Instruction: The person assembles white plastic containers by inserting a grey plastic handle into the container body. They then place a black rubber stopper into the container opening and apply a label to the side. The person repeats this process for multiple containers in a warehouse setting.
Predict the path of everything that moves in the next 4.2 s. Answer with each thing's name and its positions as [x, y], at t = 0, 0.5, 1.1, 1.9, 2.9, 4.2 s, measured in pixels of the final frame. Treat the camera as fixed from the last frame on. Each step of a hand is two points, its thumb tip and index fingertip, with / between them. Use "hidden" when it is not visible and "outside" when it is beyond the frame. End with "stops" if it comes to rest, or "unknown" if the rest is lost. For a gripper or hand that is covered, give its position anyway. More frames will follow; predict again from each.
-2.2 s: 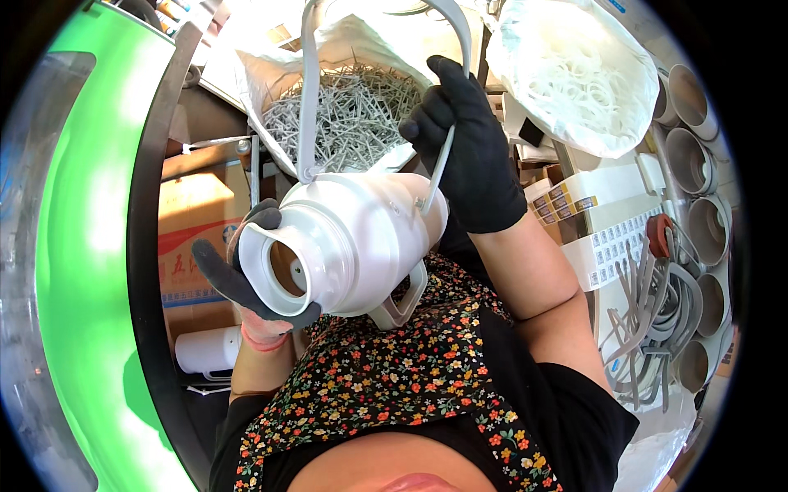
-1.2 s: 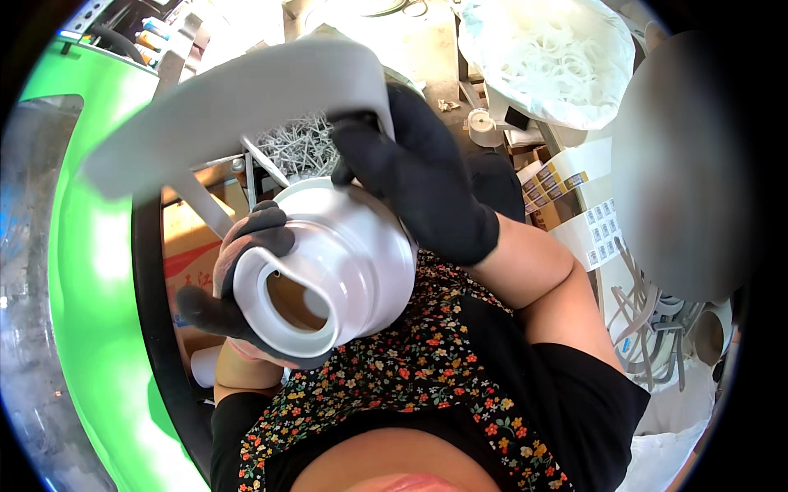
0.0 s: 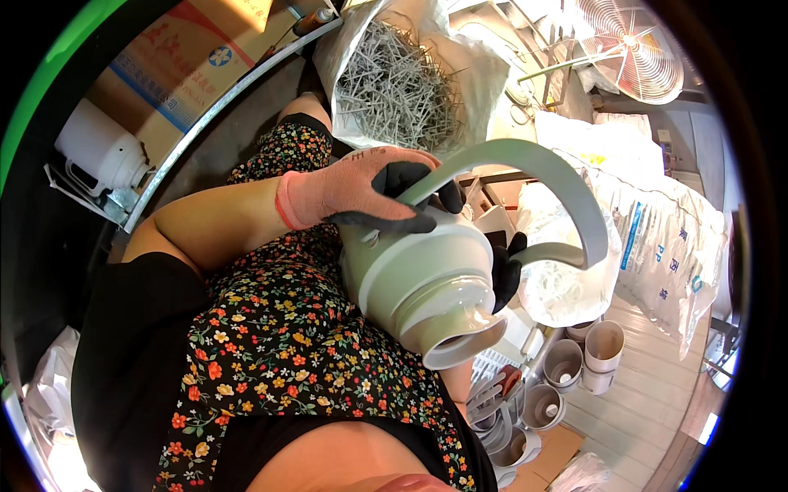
white plastic flask body: [416, 273] [419, 263] [448, 205] [602, 379] hidden [584, 393]
white plastic flask body: [101, 148] [101, 148] [101, 148] [101, 148] [110, 135] [732, 271]
grey U-shaped plastic handle: [542, 162] [552, 125] [488, 247] hidden hidden hidden
left hand: [416, 224]/[451, 192] [442, 160]/[451, 149] [440, 161]/[452, 170] [291, 83]/[306, 86] [131, 168]/[118, 166] [333, 37]/[365, 38]
right hand: [510, 263]/[503, 237] [524, 257]/[513, 223] [517, 320]/[511, 288] [600, 378]/[606, 368] [478, 228]/[470, 216] [418, 212]/[455, 179]

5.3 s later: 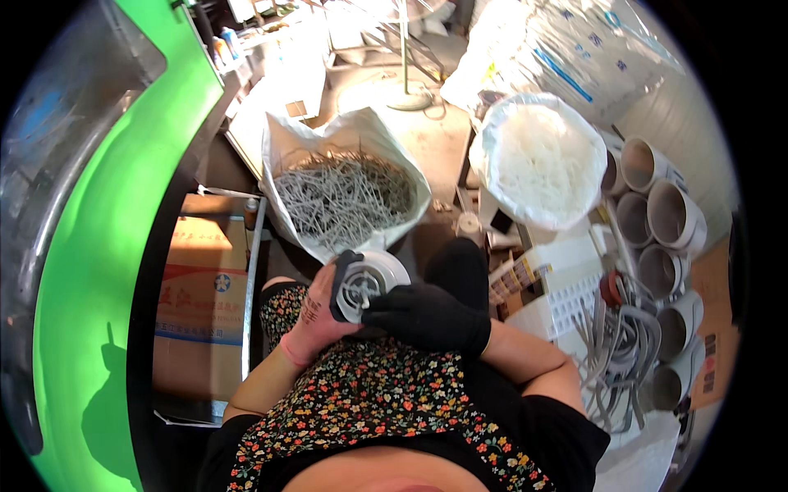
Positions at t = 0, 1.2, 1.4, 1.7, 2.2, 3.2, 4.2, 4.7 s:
white plastic flask body: [372, 283] [447, 154] [409, 124] [407, 148] [366, 215] [359, 252] [451, 265] [409, 242]
translucent white sealing ring: hidden hidden hidden hidden [441, 230] [400, 297] hidden hidden
left hand: [372, 320]/[351, 255] [380, 245]/[356, 193] [352, 201]/[323, 152] [362, 245]/[324, 184] [378, 296]/[364, 242] [402, 319]/[401, 253] [338, 235]/[344, 223] [320, 184]/[326, 177]
right hand: [393, 331]/[374, 314] [441, 244]/[436, 231] [512, 194]/[510, 186] [516, 202]/[514, 194] [449, 243]/[449, 234] [408, 314]/[400, 304] [440, 343]/[440, 332] [544, 338]/[556, 331]

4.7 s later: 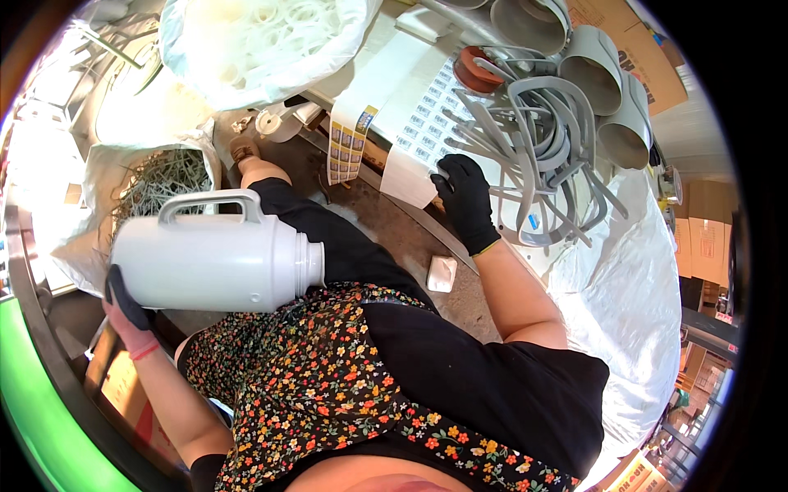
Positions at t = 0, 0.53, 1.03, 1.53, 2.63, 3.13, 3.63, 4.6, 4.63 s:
white plastic flask body: [209, 261] [212, 252] [207, 276] [213, 182] [217, 277] [201, 288] [187, 330] [168, 336] [160, 333]
gold and blue brand label: hidden hidden hidden hidden [382, 119] [268, 182] [174, 298] [167, 324] [167, 329]
small white and blue sticker: [436, 167] [379, 162] [184, 231] hidden hidden hidden hidden hidden hidden
left hand: [122, 276]/[121, 261] [126, 287]/[119, 270] [169, 313]/[139, 293] [148, 316]/[143, 288] [115, 248]/[123, 227] [115, 247]/[104, 221] [110, 287]/[84, 270] [147, 342]/[69, 292] [139, 351]/[63, 298]
right hand: [436, 180]/[444, 165] [389, 167]/[388, 161] [195, 244]/[142, 206] [223, 208]/[212, 192] [389, 111]/[391, 103] [283, 179]/[275, 166] [182, 287]/[167, 255] [172, 279]/[146, 232] [172, 271]/[152, 222]

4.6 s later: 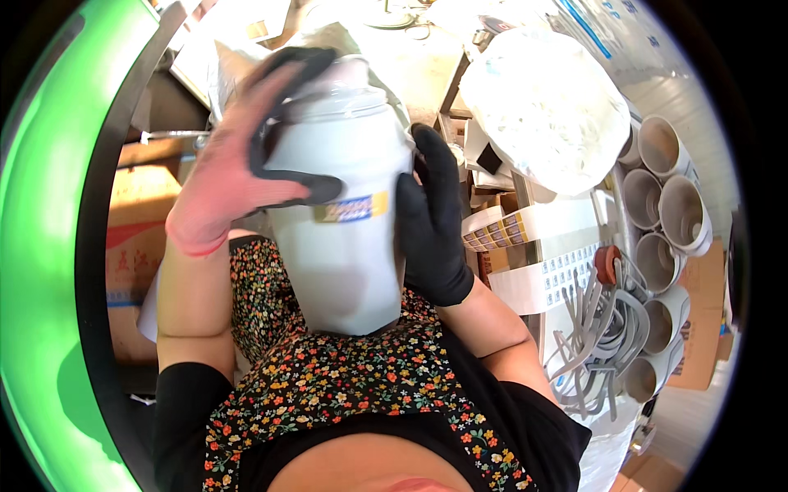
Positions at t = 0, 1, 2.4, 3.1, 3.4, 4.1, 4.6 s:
white plastic flask body: [339, 203] [460, 204] [336, 272] [389, 254] [422, 250] [423, 236] [306, 272]
grey U-shaped plastic handle: hidden [633, 307] [327, 78] [350, 49] [345, 70] [314, 23] [344, 126]
gold and blue brand label: [351, 208] hidden [331, 220] hidden hidden hidden hidden
left hand: [323, 191]/[306, 57] [372, 172]/[353, 85] [315, 374]/[311, 298] [306, 224]/[319, 192] [314, 197]/[329, 180] [276, 169]/[285, 119] [321, 203]/[343, 180]
right hand: [398, 179]/[425, 134] [601, 312]/[618, 307] [392, 206]/[381, 189] [428, 183]/[412, 157] [446, 189]/[416, 172] [478, 249]/[434, 219] [454, 235]/[422, 219]

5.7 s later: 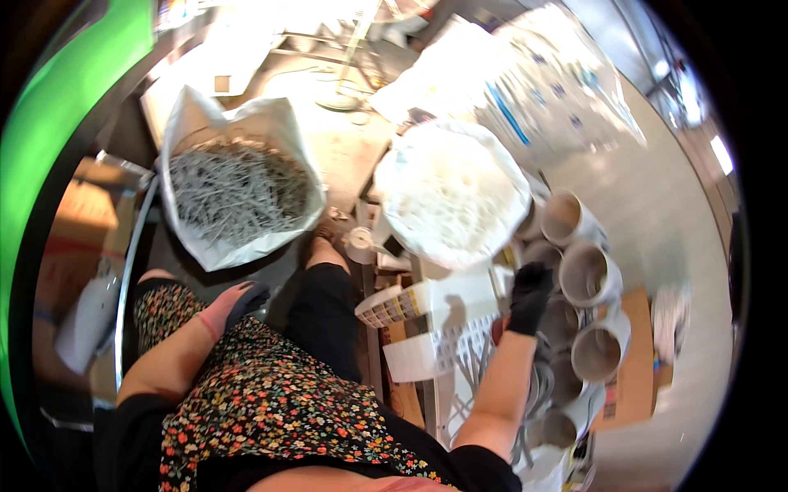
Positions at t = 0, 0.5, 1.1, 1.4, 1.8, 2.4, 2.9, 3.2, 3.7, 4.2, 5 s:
white plastic flask body: [89, 322] [89, 322] [89, 322] [89, 322] [89, 322] [89, 322] [89, 322] [89, 322] [101, 326] [96, 308] [213, 207]
left hand: [257, 296]/[265, 290] [260, 316]/[262, 312] [266, 312]/[269, 311] [270, 315]/[272, 314] [271, 319]/[275, 316] [268, 324]/[273, 319] [182, 290]/[187, 275] [110, 327]/[110, 317] [91, 359]/[88, 348] [87, 330]/[83, 310] [197, 235]/[195, 237]
right hand: [549, 270]/[541, 263] [274, 278]/[277, 277] [289, 291]/[287, 283] [301, 257]/[300, 245] [343, 253]/[346, 253] [343, 258]/[345, 260] [331, 254]/[337, 256] [330, 253]/[336, 254] [329, 252]/[335, 253] [327, 250]/[332, 252] [321, 250]/[324, 247]

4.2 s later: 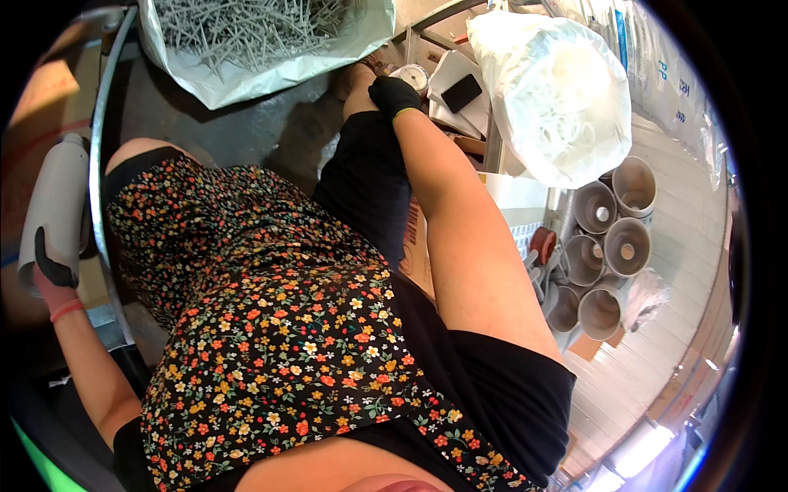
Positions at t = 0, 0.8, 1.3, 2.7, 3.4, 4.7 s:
white plastic flask body: [55, 215] [218, 25] [215, 75] [212, 65] [207, 67] [213, 66]
left hand: [52, 251]/[40, 230] [194, 69]/[187, 71] [209, 79]/[201, 80] [233, 60]/[236, 63] [230, 59]/[237, 56] [237, 58]/[239, 54]

